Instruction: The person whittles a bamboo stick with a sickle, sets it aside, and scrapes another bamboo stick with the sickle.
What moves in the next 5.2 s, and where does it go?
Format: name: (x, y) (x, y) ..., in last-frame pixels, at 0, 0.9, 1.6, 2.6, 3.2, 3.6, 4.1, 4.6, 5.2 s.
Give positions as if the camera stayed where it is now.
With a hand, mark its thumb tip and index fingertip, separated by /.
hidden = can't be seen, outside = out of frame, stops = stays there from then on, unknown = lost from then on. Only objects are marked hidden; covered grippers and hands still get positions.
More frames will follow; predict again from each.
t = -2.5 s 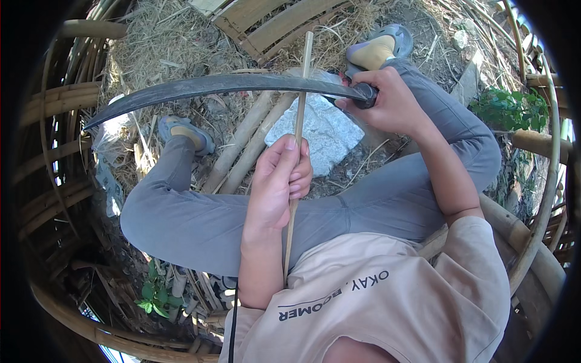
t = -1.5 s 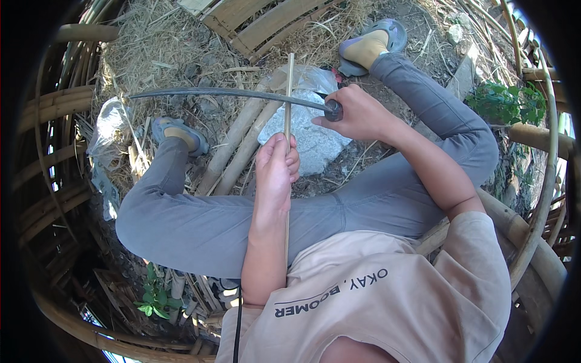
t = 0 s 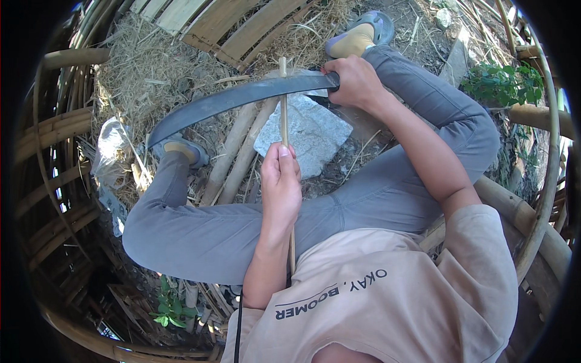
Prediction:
long curved sickle with dark handle: (254, 92) (258, 77) (311, 15) (232, 136) (244, 127) (326, 12) (227, 137) (238, 139) (357, 7)
right hand: (333, 90)/(329, 75) (339, 81)/(332, 64) (339, 60)/(339, 62) (327, 120)/(318, 103) (329, 99)/(329, 87) (351, 54)/(361, 53) (322, 122)/(320, 114) (324, 111)/(322, 96) (383, 36)/(383, 29)

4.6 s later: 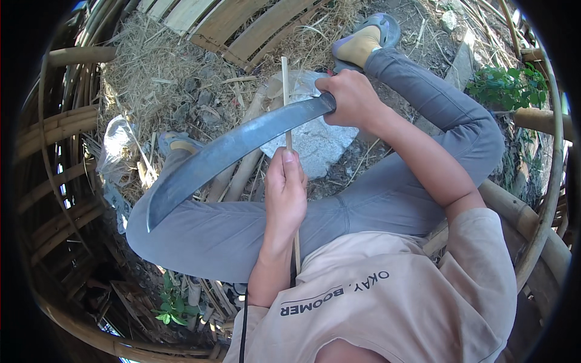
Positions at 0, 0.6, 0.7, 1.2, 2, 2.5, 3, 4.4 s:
long curved sickle with dark handle: (243, 140) (362, 8) (364, 3) (236, 127) (236, 158) (280, 33) (290, 22) (246, 100)
thin split bamboo stick: (290, 163) (291, 164) (293, 164) (292, 163) (295, 164) (326, 169) (294, 162) (305, 169)
left hand: (287, 151)/(300, 167) (287, 144)/(300, 162) (290, 144)/(302, 161) (291, 145)/(303, 157) (293, 149)/(300, 149) (320, 155)/(325, 168) (292, 145)/(304, 158) (307, 156)/(313, 166)
right hand: (330, 113)/(327, 98) (388, 38)/(388, 31) (385, 40)/(387, 33) (335, 120)/(329, 113) (328, 131)/(323, 119) (353, 72)/(352, 61) (329, 87)/(345, 84) (339, 100)/(332, 84)

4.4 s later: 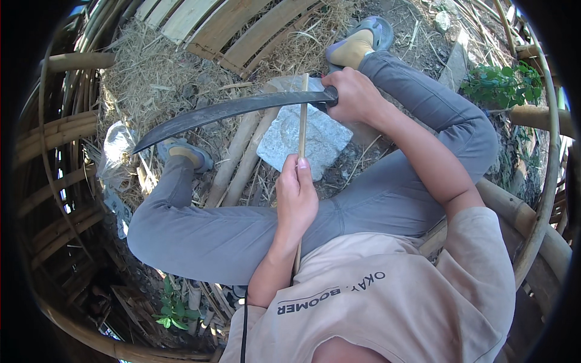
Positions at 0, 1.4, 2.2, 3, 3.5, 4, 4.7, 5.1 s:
long curved sickle with dark handle: (243, 105) (230, 135) (291, 20) (235, 160) (246, 165) (253, 104) (232, 131) (245, 159)
thin split bamboo stick: (300, 172) (288, 168) (302, 168) (292, 171) (292, 169) (282, 171) (291, 168) (295, 171)
left hand: (302, 160)/(309, 169) (284, 154)/(296, 170) (304, 159)/(314, 175) (292, 153)/(299, 166) (292, 157)/(295, 151) (285, 159)/(290, 169) (290, 155)/(300, 164) (295, 157)/(299, 160)
right hand: (334, 105)/(327, 88) (328, 120)/(322, 106) (362, 64)/(360, 50) (327, 133)/(326, 123) (328, 129)/(327, 115) (337, 89)/(337, 75) (318, 121)/(327, 115) (332, 130)/(327, 117)

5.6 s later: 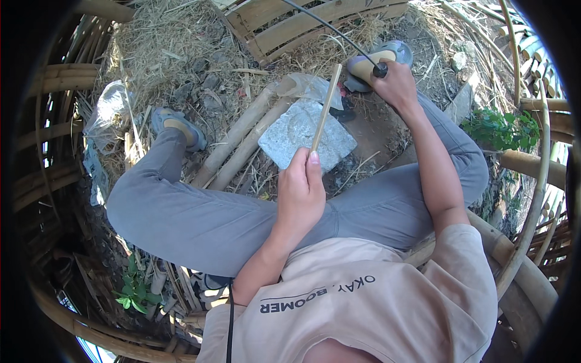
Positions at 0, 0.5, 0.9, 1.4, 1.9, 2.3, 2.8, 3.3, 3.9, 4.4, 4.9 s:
long curved sickle with dark handle: (325, 24) (283, 38) (250, 126) (306, 30) (262, 63) (249, 131) (252, 142) (288, 75) (263, 126) (269, 111) (266, 108)
thin split bamboo stick: (309, 165) (304, 165) (302, 166) (308, 169) (300, 160) (299, 163) (299, 166) (291, 162) (300, 163) (294, 158) (297, 162)
left hand: (312, 154)/(312, 170) (307, 148)/(311, 167) (307, 152)/(308, 162) (312, 157)/(310, 170) (301, 148)/(310, 168) (308, 149)/(308, 163) (317, 161)/(308, 163) (311, 153)/(300, 158) (311, 147)/(305, 156) (298, 143)/(300, 160) (300, 145)/(303, 162)
right hand: (373, 79)/(376, 70) (345, 104)/(354, 103) (331, 133)/(334, 127) (361, 87)/(362, 83) (342, 111)/(348, 107) (341, 134)/(342, 125) (338, 131)/(341, 119) (356, 99)/(361, 88) (348, 118)/(344, 105) (350, 114)/(348, 99) (348, 109)/(348, 96)

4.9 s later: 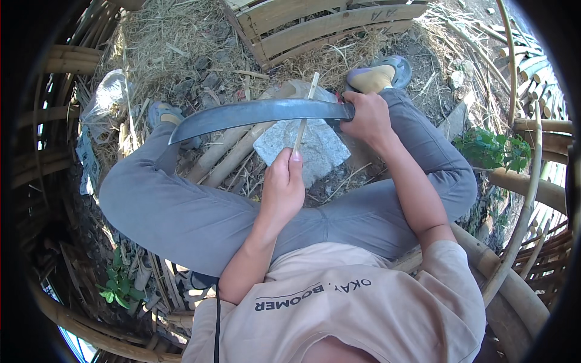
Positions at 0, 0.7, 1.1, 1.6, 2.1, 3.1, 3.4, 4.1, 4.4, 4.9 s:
long curved sickle with dark handle: (265, 111) (257, 109) (258, 128) (257, 101) (266, 83) (254, 108) (328, 33) (243, 112) (244, 115) (245, 117)
left hand: (296, 149)/(298, 167) (293, 154)/(294, 170) (298, 156)/(299, 172) (302, 157)/(301, 171) (304, 158)/(303, 175) (298, 155)/(299, 172) (306, 158)/(307, 175) (290, 153)/(298, 171) (291, 154)/(299, 171) (290, 153)/(299, 165)
right hand: (345, 117)/(346, 105) (344, 119)/(343, 106) (343, 123)/(342, 109) (341, 120)/(344, 107) (344, 116)/(345, 106) (344, 117)/(345, 104) (372, 90)/(374, 87) (326, 131)/(336, 129) (327, 131)/(336, 127) (334, 130)/(337, 124)

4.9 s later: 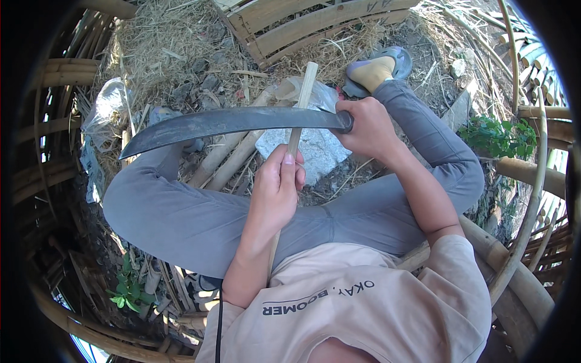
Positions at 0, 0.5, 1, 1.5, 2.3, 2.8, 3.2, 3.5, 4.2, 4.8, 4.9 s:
long curved sickle with dark handle: (243, 119) (245, 134) (247, 143) (266, 114) (272, 78) (245, 120) (243, 132) (250, 140) (290, 95) (403, 27) (360, 33)
left hand: (290, 152)/(301, 164) (294, 152)/(301, 163) (299, 157)/(305, 165) (294, 158)/(303, 166) (290, 148)/(299, 157) (293, 153)/(304, 163) (302, 162)/(307, 167) (300, 163)/(306, 167) (304, 158)/(310, 163) (289, 153)/(300, 161) (281, 149)/(294, 160)
right hand: (335, 127)/(337, 120) (337, 134)/(339, 125) (337, 133)/(337, 118) (349, 110)/(348, 98) (363, 100)/(367, 94) (342, 127)/(343, 120) (341, 133)/(340, 119) (343, 128)/(344, 113) (374, 93)/(381, 82) (399, 68)/(407, 75) (379, 80)/(395, 89)

